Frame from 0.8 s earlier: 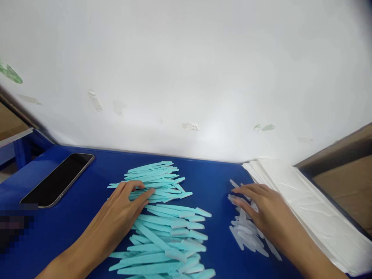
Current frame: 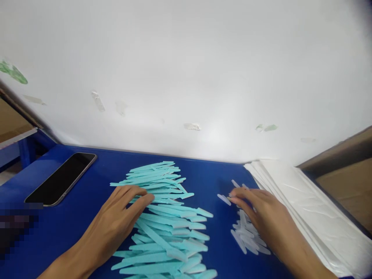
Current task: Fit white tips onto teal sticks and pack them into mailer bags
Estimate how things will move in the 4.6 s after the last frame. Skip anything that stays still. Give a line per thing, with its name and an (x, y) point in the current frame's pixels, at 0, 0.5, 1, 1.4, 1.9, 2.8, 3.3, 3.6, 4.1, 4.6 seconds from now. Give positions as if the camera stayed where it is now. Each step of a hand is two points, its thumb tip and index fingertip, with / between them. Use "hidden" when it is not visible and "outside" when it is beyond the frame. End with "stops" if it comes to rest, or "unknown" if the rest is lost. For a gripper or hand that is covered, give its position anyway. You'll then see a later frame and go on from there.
teal plastic stick: (157, 201) (167, 216) (165, 231) hidden hidden hidden hidden hidden hidden hidden
translucent white tip: (232, 198) (197, 218) (184, 232) hidden hidden hidden hidden hidden hidden hidden
translucent white tip: (224, 199) (223, 204) (223, 204) (222, 203) (220, 202) (198, 225) (195, 230) (189, 230) hidden hidden
teal plastic stick: hidden hidden hidden hidden (155, 199) (169, 226) (172, 230) (170, 230) hidden hidden
left hand: (139, 202)/(152, 197) (147, 218)/(165, 209) (150, 241)/(171, 229) (146, 202)/(152, 200) (147, 203)/(152, 200) (156, 229)/(168, 220) (159, 237)/(170, 228) (161, 233)/(173, 226) (146, 199)/(153, 195) (141, 200)/(151, 196)
right hand: (236, 197)/(232, 196) (213, 226)/(202, 218) (203, 245)/(192, 235) (217, 215)/(204, 206) (225, 201)/(221, 202) (218, 231)/(205, 226) (215, 241)/(201, 232) (210, 240)/(196, 232) (199, 234)/(190, 209) (241, 199)/(234, 198)

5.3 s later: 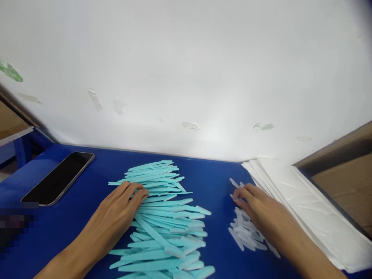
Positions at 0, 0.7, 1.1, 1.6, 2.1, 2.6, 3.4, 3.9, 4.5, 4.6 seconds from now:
teal plastic stick: (160, 194) (162, 192) (166, 203) (169, 208) (166, 207) (161, 207) hidden hidden hidden hidden
translucent white tip: (235, 197) (226, 191) (207, 206) (199, 210) (192, 209) (182, 208) hidden hidden hidden hidden
teal plastic stick: hidden hidden hidden hidden hidden hidden hidden (153, 198) (167, 217) (168, 219)
translucent white tip: hidden hidden hidden (240, 201) (240, 201) (240, 201) (239, 201) (236, 210) (201, 213) (197, 219)
left hand: (135, 199)/(147, 194) (134, 200)/(149, 193) (143, 206)/(155, 199) (143, 215)/(159, 207) (143, 211)/(161, 205) (147, 210)/(160, 203) (132, 202)/(149, 199) (148, 203)/(151, 198) (149, 223)/(161, 218) (148, 225)/(162, 221)
right hand: (238, 196)/(236, 198) (232, 196)/(225, 191) (220, 210)/(211, 204) (215, 219)/(202, 216) (208, 215)/(196, 208) (197, 229)/(186, 210) (240, 206)/(237, 203) (234, 208)/(234, 210) (212, 217)/(209, 216) (208, 220)/(205, 220)

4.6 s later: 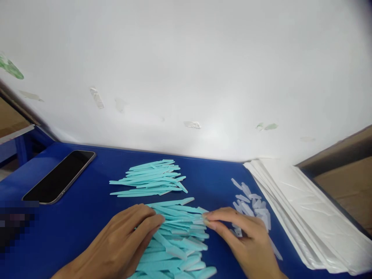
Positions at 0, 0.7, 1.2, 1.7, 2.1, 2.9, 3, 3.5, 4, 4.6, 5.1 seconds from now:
teal plastic stick: (170, 219) (171, 232) (171, 223) (164, 208) hidden hidden hidden hidden hidden hidden hidden
translucent white tip: (200, 219) (193, 232) (190, 225) (186, 211) hidden hidden hidden hidden hidden hidden hidden
teal plastic stick: hidden hidden hidden hidden hidden hidden hidden (148, 194) (157, 199) (169, 215) (168, 222)
translucent white tip: hidden hidden hidden hidden hidden (232, 207) (229, 206) (222, 202) (206, 209) (198, 217) (195, 225)
left hand: (150, 225)/(164, 221) (149, 237)/(167, 233) (143, 225)/(169, 221) (145, 212)/(164, 203) (144, 194)/(149, 189) (143, 194)/(149, 188) (143, 195)/(149, 189) (144, 195)/(147, 192) (148, 202)/(154, 198) (152, 213)/(155, 212) (151, 218)/(161, 218)
right hand: (210, 221)/(207, 220) (203, 235)/(200, 235) (204, 228)/(193, 223) (199, 224)/(189, 212) (232, 201)/(226, 196) (235, 203)/(232, 208) (233, 202)/(230, 207) (232, 203)/(221, 203) (219, 216)/(208, 209) (212, 223)/(204, 222) (208, 230)/(201, 226)

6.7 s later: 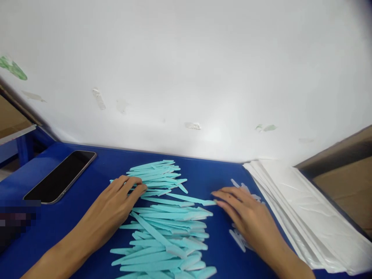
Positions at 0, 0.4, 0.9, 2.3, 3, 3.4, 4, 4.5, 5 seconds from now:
teal plastic stick: hidden hidden (154, 196) (170, 217) (171, 230) (167, 240) (190, 194) (183, 203) (177, 207)
translucent white tip: (235, 184) (235, 183) (234, 186) (202, 220) (195, 234) (185, 243) (210, 195) hidden hidden
left hand: (130, 194)/(146, 190) (134, 196)/(149, 190) (147, 202)/(155, 192) (143, 223)/(164, 214) (148, 238)/(171, 228) (163, 274)/(178, 241) (142, 191)/(148, 194) (137, 196)/(141, 196) (120, 195)/(141, 191)
right hand: (224, 201)/(214, 195) (239, 189)/(236, 182) (234, 191)/(233, 186) (206, 218)/(208, 223) (197, 235)/(203, 239) (192, 246)/(191, 253) (211, 192)/(206, 195) (203, 205)/(195, 203) (197, 208)/(192, 206)

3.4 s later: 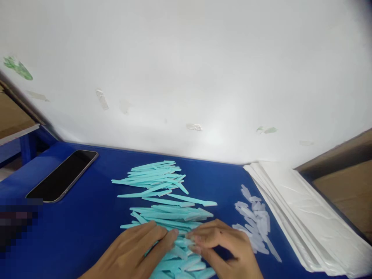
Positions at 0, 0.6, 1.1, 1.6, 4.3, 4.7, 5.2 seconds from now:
teal plastic stick: (191, 200) (191, 200) (188, 200) (184, 204) hidden hidden hidden
teal plastic stick: (169, 239) (191, 195) (183, 204) (178, 208) hidden hidden hidden
translucent white tip: (186, 243) (211, 195) hidden hidden hidden hidden hidden
teal plastic stick: hidden hidden hidden hidden (165, 208) (163, 199) (165, 204)
translucent white tip: hidden hidden hidden hidden (235, 236) (231, 236) (209, 213)
left hand: (164, 274)/(179, 241) (143, 191)/(149, 194) (138, 196)/(142, 196) (121, 194)/(142, 191) (152, 210)/(155, 210) (146, 208)/(156, 197) (144, 212)/(159, 199)
right hand: (193, 246)/(192, 253) (211, 193)/(207, 196) (204, 206)/(196, 204) (198, 209)/(192, 207) (242, 247)/(239, 226) (237, 244)/(230, 232) (218, 222)/(207, 213)

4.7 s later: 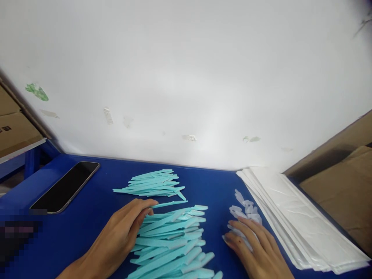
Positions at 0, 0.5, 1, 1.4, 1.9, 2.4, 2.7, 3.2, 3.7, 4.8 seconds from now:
teal plastic stick: (163, 205) (165, 209) (159, 215) (168, 204) (170, 210) (178, 209) stops
translucent white tip: (227, 239) (205, 215) (179, 213) (190, 201) (190, 205) (195, 204) stops
teal plastic stick: hidden hidden hidden hidden hidden hidden (153, 193) (165, 200) (167, 202) (167, 199)
translucent white tip: hidden hidden hidden hidden (238, 195) (238, 195) (238, 194) (238, 193) (236, 194) (197, 193)
left hand: (147, 213)/(156, 203) (146, 217)/(159, 204) (144, 222)/(159, 211) (150, 213)/(161, 199) (133, 198)/(139, 192) (137, 196)/(143, 194) (138, 195)/(141, 193) (140, 204)/(149, 197) (141, 203)/(155, 201) (144, 199)/(147, 200)
right hand: (232, 246)/(226, 235) (212, 223)/(203, 215) (195, 216)/(177, 211) (193, 202)/(186, 205) (190, 206)/(186, 210) (245, 190)/(244, 189) (240, 194)/(241, 191) (246, 198)/(242, 201) (246, 197)/(240, 202) (201, 196)/(196, 196)

